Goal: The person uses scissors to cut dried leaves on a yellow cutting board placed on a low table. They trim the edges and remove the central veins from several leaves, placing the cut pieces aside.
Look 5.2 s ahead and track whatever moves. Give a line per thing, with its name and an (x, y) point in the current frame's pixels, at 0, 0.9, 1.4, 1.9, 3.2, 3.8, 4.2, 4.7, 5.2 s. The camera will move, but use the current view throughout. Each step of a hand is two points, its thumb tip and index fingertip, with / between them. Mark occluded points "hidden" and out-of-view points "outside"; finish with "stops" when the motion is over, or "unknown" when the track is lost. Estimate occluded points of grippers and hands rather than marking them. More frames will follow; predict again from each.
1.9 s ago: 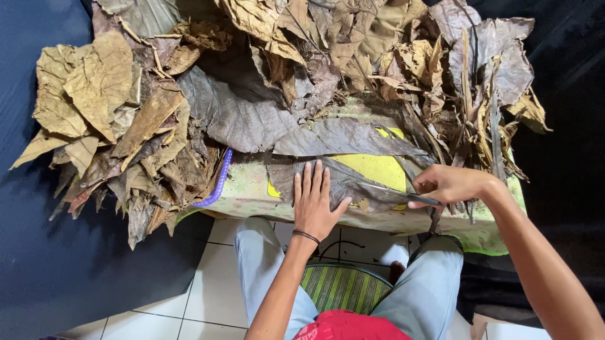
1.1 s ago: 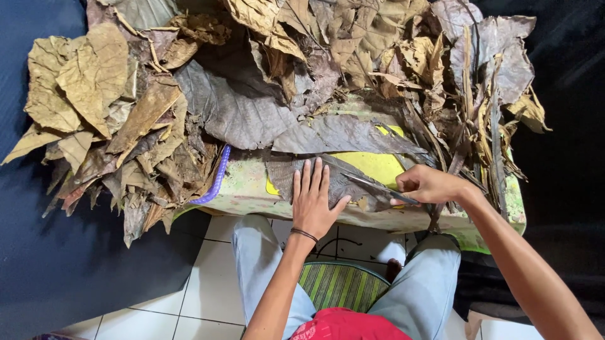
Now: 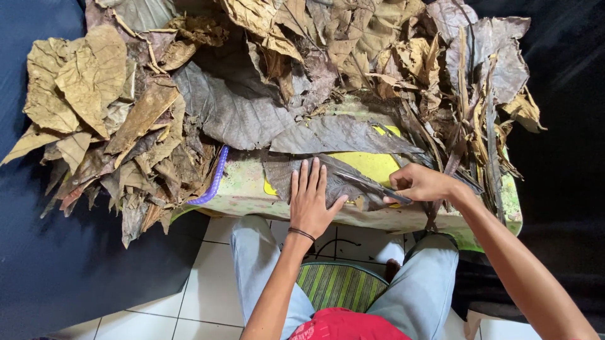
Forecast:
black-handled scissors: (377, 188) (376, 187) (374, 183) (363, 181) (353, 179) (348, 175) (344, 173) (342, 172) (341, 167)
right hand: (388, 198)/(402, 195) (387, 198)/(401, 197) (383, 190)/(398, 194) (377, 188)/(389, 188) (370, 189)/(380, 185) (370, 184)/(378, 181) (365, 188)/(376, 179) (362, 187)/(372, 179) (363, 182)/(374, 171)

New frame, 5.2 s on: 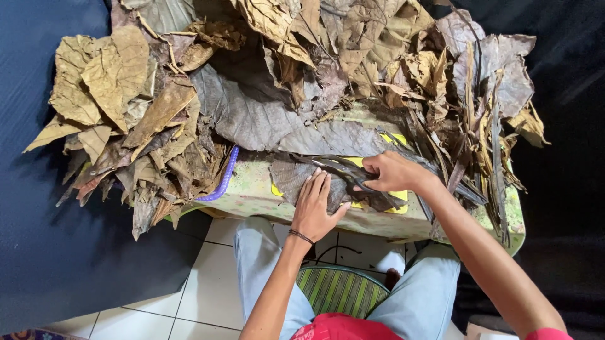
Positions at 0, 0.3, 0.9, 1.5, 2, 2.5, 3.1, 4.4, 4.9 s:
black-handled scissors: (348, 171) (346, 169) (354, 175) (342, 171) (332, 165) (325, 163) (364, 182) (390, 176) (392, 178)
left hand: (350, 204)/(329, 177) (350, 206)/(329, 177) (349, 205)/(329, 180) (347, 204)/(331, 178) (348, 204)/(331, 178) (346, 205)/(330, 181) (344, 202)/(330, 179) (334, 198)/(321, 175) (334, 197)/(321, 175)
right hand: (369, 187)/(380, 177) (370, 189)/(384, 176) (377, 188)/(384, 179) (364, 185)/(376, 173) (350, 182)/(362, 171) (341, 177)/(355, 167) (387, 186)/(392, 185) (392, 194)/(395, 188) (374, 212)/(378, 204)

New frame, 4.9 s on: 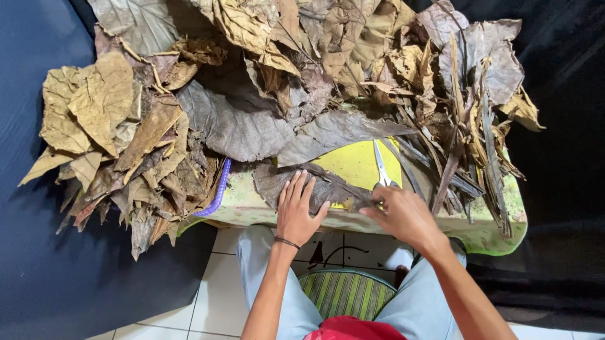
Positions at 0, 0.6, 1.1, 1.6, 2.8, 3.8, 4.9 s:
ragged gray-brown leaf half: (320, 189) (318, 191) (319, 192) (320, 191) (319, 190) (311, 193) (303, 202)
long gray leaf half: (336, 132) (336, 132) (336, 132) (336, 132) (336, 132) (322, 136) (300, 172)
leaf central vein strip: (338, 181) (340, 191) (397, 155) (456, 111) (436, 110) stops
left hand: (328, 202)/(315, 180) (327, 204)/(311, 187) (327, 204)/(314, 180) (327, 203)/(314, 179) (325, 200)/(315, 180) (289, 216)/(268, 210) (303, 211)/(295, 208)
right hand: (369, 214)/(373, 205) (399, 229)/(397, 230) (463, 226)/(462, 234) (473, 177)/(480, 174) (375, 135)/(376, 118) (349, 130)/(351, 118) (330, 187)/(341, 176)

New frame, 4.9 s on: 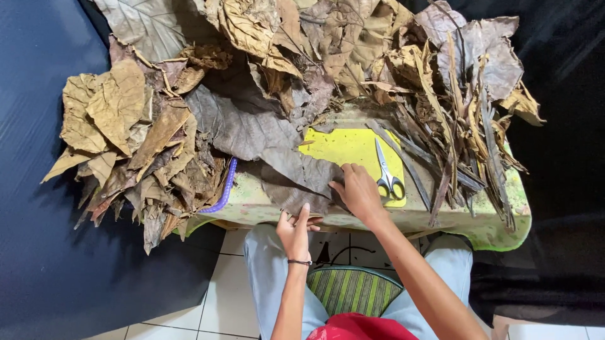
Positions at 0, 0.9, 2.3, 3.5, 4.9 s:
ragged gray-brown leaf half: (307, 198) (314, 205) (125, 104) (111, 127) (88, 133)
long gray leaf half: (304, 170) (312, 184) (120, 83) (125, 97) (108, 110)
left hand: (308, 207)/(300, 204) (318, 209)/(301, 198) (114, 100)/(102, 85) (123, 123)/(100, 100) (364, 56)/(367, 33)
right hand: (333, 183)/(344, 173) (330, 198)/(335, 183) (105, 98)/(123, 96) (185, 133)/(181, 116) (379, 46)/(388, 38)

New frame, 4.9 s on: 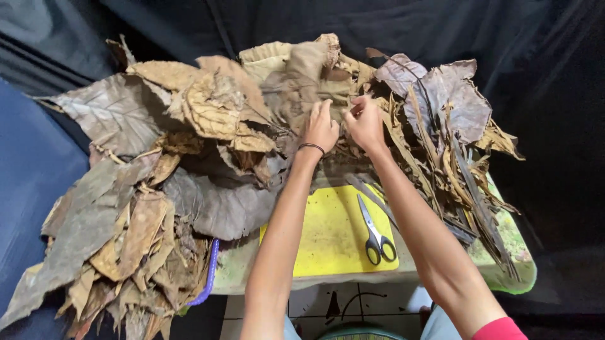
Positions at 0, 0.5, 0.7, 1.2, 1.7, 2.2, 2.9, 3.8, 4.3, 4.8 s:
large whole tan leaf: (335, 87) (335, 79) (336, 67) (360, 47) (387, 40) (445, 47) (506, 68) (346, 243) (341, 245) (347, 246)
left hand: (332, 122)/(331, 101) (323, 118)/(313, 93) (326, 113)/(321, 85) (324, 125)/(319, 120) (322, 124)/(319, 113) (329, 110)/(319, 95) (386, 129)/(386, 111) outside/(361, 322) (387, 339)/(383, 330) (389, 333)/(391, 336)
right hand: (344, 113)/(352, 104) (345, 86)/(347, 81) (361, 65)/(362, 64) (408, 3)/(411, 4) outside (540, 3)/outside outside (350, 181)/(347, 174) (387, 203)/(385, 199) (395, 307)/(399, 319)

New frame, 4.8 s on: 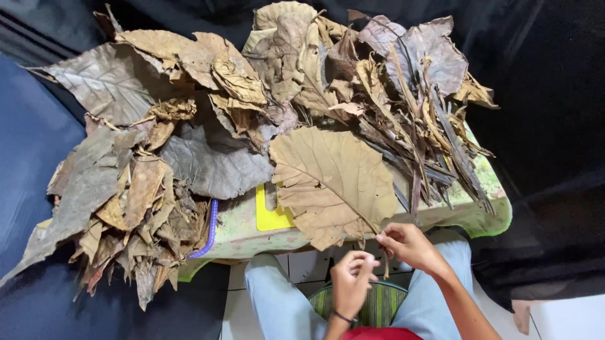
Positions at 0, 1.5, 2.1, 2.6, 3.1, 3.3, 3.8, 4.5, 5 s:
black-handled scissors: (361, 183) (361, 183) (361, 183) (361, 183) (361, 183) (363, 186) (366, 197) (369, 203) (377, 219)
large whole tan leaf: (333, 187) (298, 200) (288, 188) stops
left hand: (371, 256)/(373, 261) (265, 253)/(241, 248) (329, 204)/(318, 179) stops
right hand: (377, 237)/(381, 247) (372, 210)/(373, 218) (362, 184)/(357, 185) (388, 185)/(391, 183) (369, 205)/(377, 202) (368, 200)/(377, 193) (371, 211)/(378, 206) (373, 215)/(381, 218) (383, 238)/(389, 244)

